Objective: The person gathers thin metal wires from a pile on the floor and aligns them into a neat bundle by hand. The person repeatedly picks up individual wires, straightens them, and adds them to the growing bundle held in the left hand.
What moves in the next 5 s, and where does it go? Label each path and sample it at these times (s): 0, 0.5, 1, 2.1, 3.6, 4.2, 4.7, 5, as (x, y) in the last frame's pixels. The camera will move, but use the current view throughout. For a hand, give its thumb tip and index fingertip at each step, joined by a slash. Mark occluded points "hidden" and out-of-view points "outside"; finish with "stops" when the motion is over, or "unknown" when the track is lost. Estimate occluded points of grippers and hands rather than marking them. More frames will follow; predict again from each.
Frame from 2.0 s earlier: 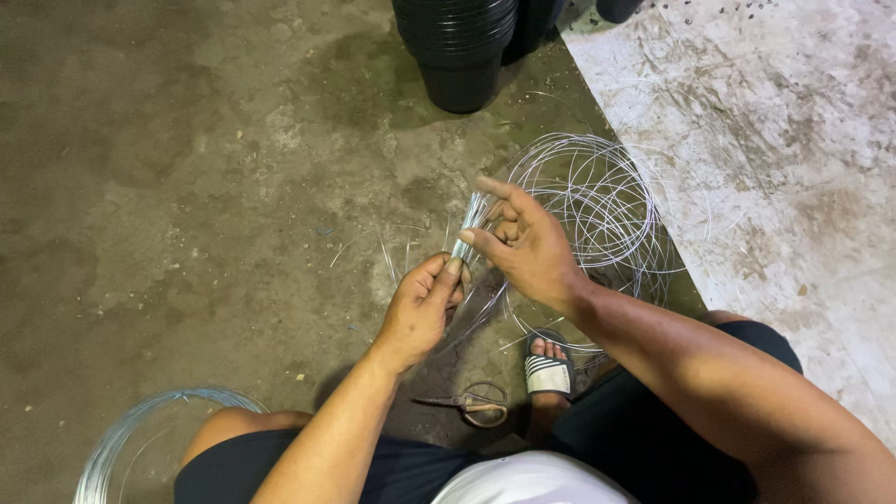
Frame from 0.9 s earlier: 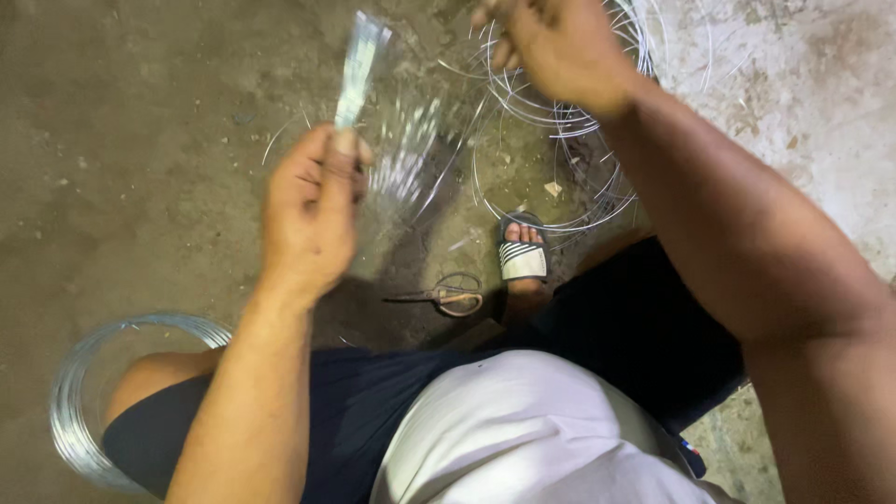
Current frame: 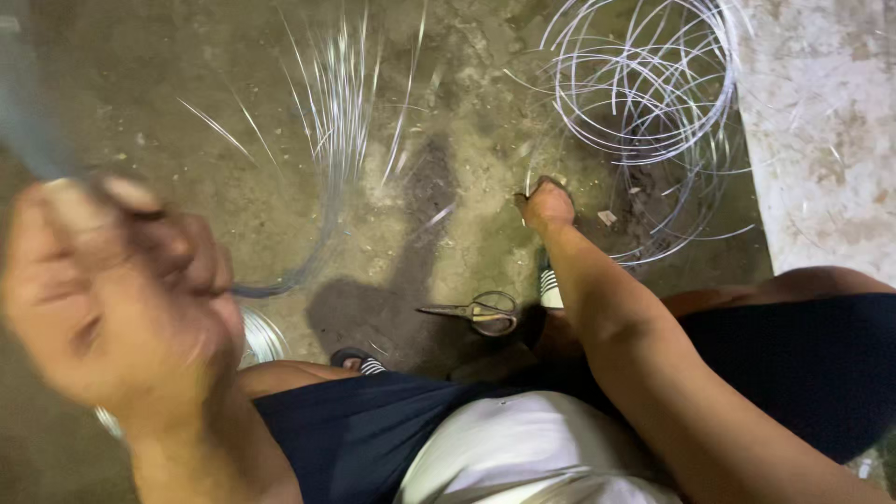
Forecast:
bundle of thin silver wires: (59, 168) (49, 161) (92, 206) (375, 268) (207, 240) (248, 227) (365, 243) (379, 216)
left hand: (70, 198)/(150, 226) (66, 190)/(135, 217) (102, 230)/(158, 242) (379, 291)/(403, 308) (212, 264)/(257, 298) (254, 250)/(293, 275) (370, 265)/(393, 273) (380, 247)/(402, 255)
right hand: (515, 198)/(537, 191) (487, 182)/(495, 182) (535, 116)/(541, 102) (459, 229)/(425, 149) (588, 94)/(599, 97) (526, 220)/(525, 221) (393, 207)/(386, 205) (402, 185)/(402, 190)

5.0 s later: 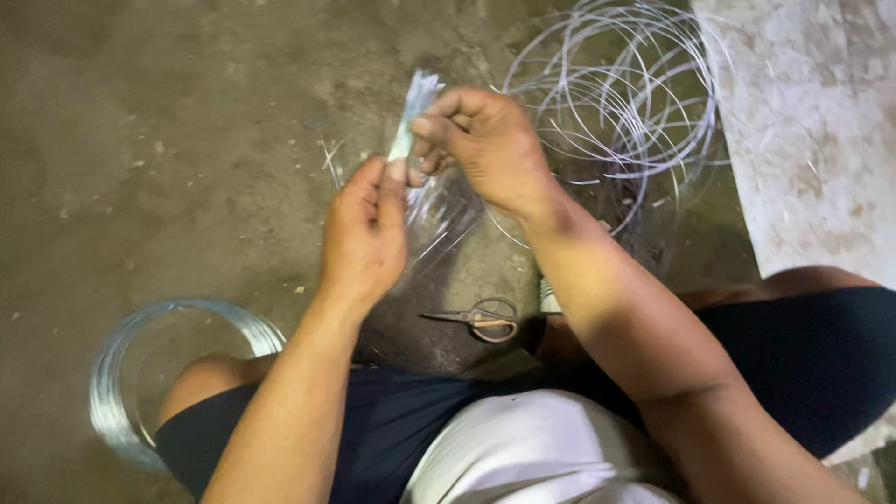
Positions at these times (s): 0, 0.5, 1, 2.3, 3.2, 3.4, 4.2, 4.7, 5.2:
bundle of thin silver wires: (400, 147) (312, 112) (299, 107) (313, 140) (276, 141) (268, 140) (267, 141) (268, 143) (270, 167)
loose pile of curled wires: (623, 98) (623, 98) (623, 98) (597, 99) (596, 159) stops
left hand: (402, 165)/(418, 180) (317, 129)/(334, 156) (305, 121)/(319, 151) (317, 154)/(333, 181) (278, 158)/(309, 185) (272, 161)/(304, 185) (271, 159)/(306, 180) (274, 160)/(307, 181) (288, 162)/(312, 179)
right hand: (420, 125)/(419, 132) (582, 149)/(586, 155) (621, 186)/(645, 178) (644, 161)/(649, 171) outside outside outside outside outside

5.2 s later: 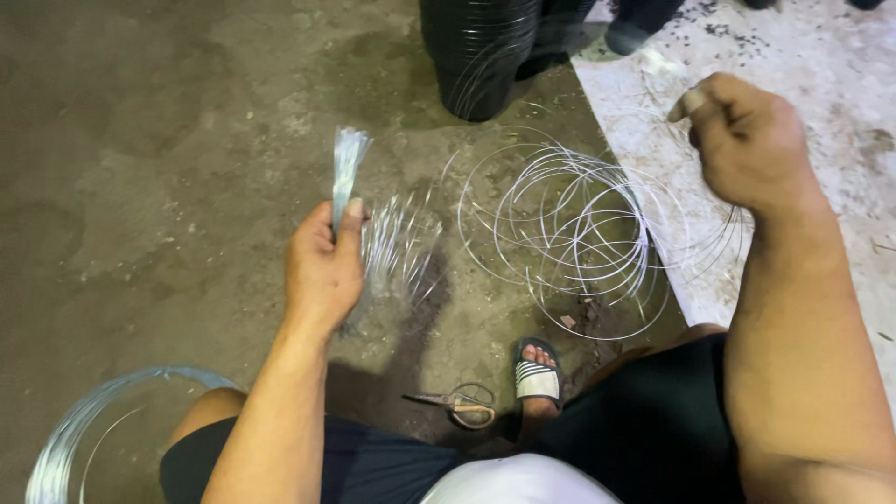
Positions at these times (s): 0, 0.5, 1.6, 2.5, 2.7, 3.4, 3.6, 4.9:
bundle of thin silver wires: (340, 207) (376, 230) (372, 250) (388, 246) (391, 249) (388, 246) (385, 243) (392, 252)
small bunch of thin wire strands: (675, 105) (458, 235) (430, 198) (443, 184) (448, 178) (439, 187) (430, 197) (440, 205)
left hand: (356, 204)/(366, 221) (404, 225)/(405, 232) (407, 239)/(413, 238) (421, 241)/(429, 245) (426, 246)/(433, 252) (423, 241)/(435, 244) (419, 238)/(431, 242) (428, 249)/(437, 252)
right hand: (692, 100)/(682, 118) (481, 238)/(483, 231) (423, 213)/(411, 206) (433, 206)/(423, 197) (442, 191)/(435, 195) (430, 208)/(422, 214) (425, 222)/(423, 227) (470, 132)/(480, 100)

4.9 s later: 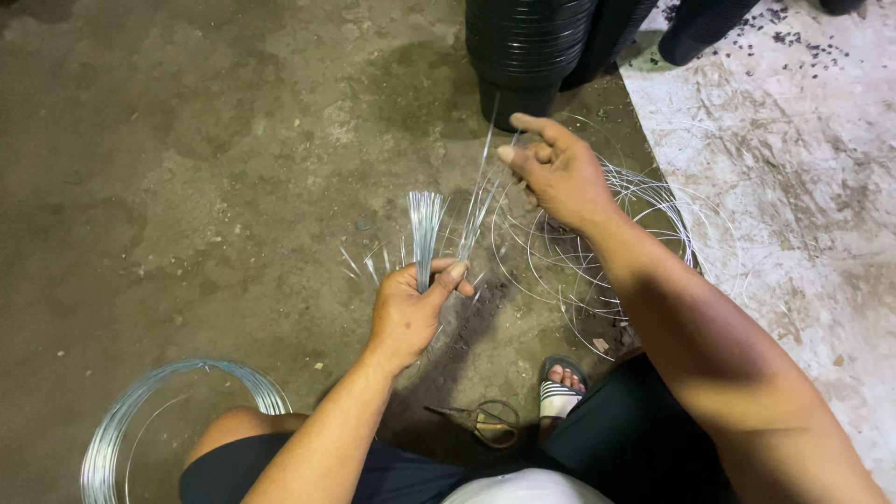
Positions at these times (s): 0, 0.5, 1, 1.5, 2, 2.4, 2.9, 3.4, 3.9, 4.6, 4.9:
right hand: (507, 153)/(519, 121) (489, 180)/(505, 145) (483, 204)/(482, 174) (500, 177)/(494, 182) (488, 186)/(485, 198) (485, 195)/(479, 206) (508, 147)/(509, 143) (503, 164)/(493, 143) (520, 169)/(490, 140) (489, 194)/(484, 175) (487, 193)/(492, 155)

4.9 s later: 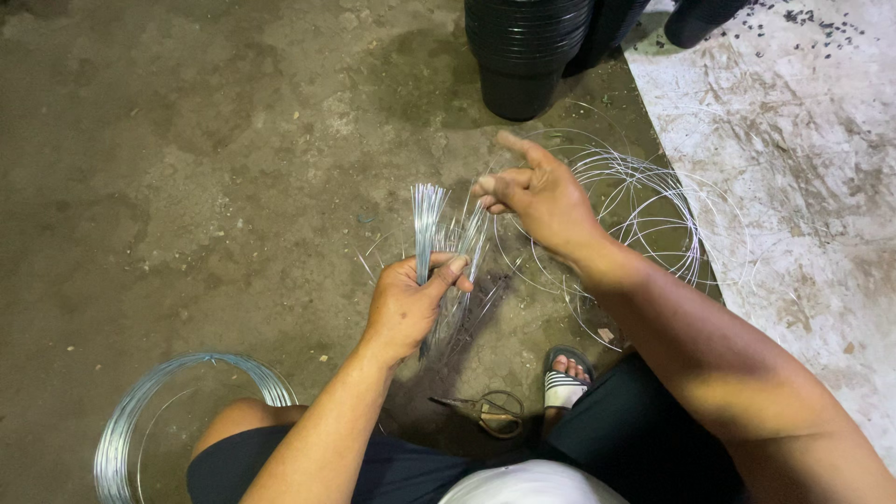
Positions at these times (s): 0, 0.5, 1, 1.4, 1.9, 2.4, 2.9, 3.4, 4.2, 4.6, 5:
bundle of thin silver wires: (423, 260) (420, 260) (418, 259) (419, 260) (418, 259) (419, 260) (444, 248) (447, 252) (462, 237) (457, 247) (469, 252)
small bunch of thin wire strands: (475, 230) (469, 232) (469, 236) (467, 237) (468, 241) (466, 249) hidden hidden hidden hidden hidden
left hand: (460, 264)/(468, 269) (456, 260)/(464, 264) (452, 260)/(462, 260) (456, 261)/(464, 269) (455, 261)/(463, 267) (456, 261)/(463, 271) (454, 263)/(456, 275) (450, 266)/(452, 268) (462, 257)/(467, 267) (467, 268)/(466, 267) (465, 268)/(476, 286)
right hand: (490, 183)/(495, 145) (482, 209)/(470, 173) (466, 220)/(462, 167) (468, 225)/(460, 167) (465, 231)/(455, 169) (462, 238)/(456, 235) (460, 233)/(464, 242) (452, 238)/(452, 236) (459, 220)/(462, 233) (454, 226)/(458, 237) (473, 217)/(466, 236)

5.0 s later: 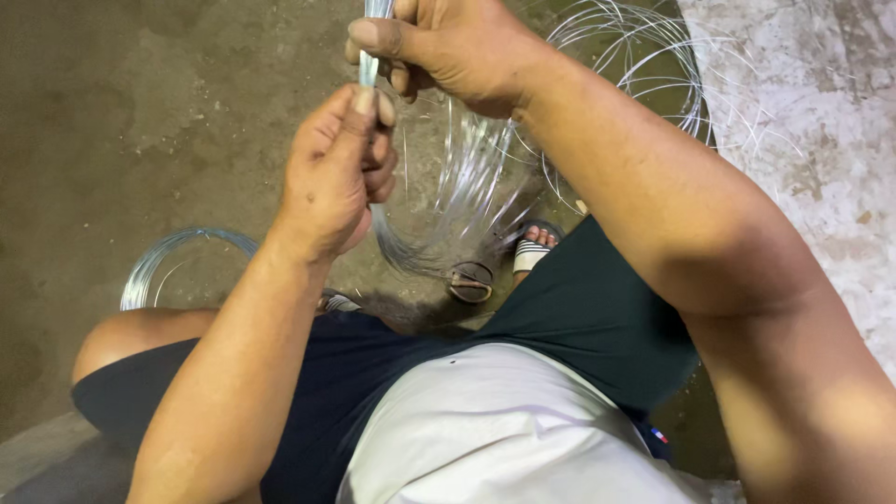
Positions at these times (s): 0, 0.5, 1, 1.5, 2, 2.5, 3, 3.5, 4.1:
bundle of thin silver wires: (368, 77) (330, 150) (280, 17) (302, 35) (311, 41) (324, 63) (339, 86) (283, 76) (226, 55)
loose pile of curled wires: (630, 77) (630, 77) (630, 77) (630, 77) (630, 77) (617, 71) (600, 73) (614, 82) (614, 82)
left hand: (362, 96)/(382, 121) (278, 14)/(296, 70) (279, 31)/(298, 63) (304, 42)/(317, 73) (317, 52)/(329, 81) (325, 78)/(345, 102) (342, 106)/(361, 129) (288, 97)/(315, 116) (234, 70)/(262, 95)
right hand: (365, 26)/(370, 61) (619, 65)/(623, 80) (590, 193)/(610, 185) (578, 180)/(604, 168) (579, 184)/(585, 176) (615, 76)/(613, 84) (651, 16)/(635, 34) outside outside

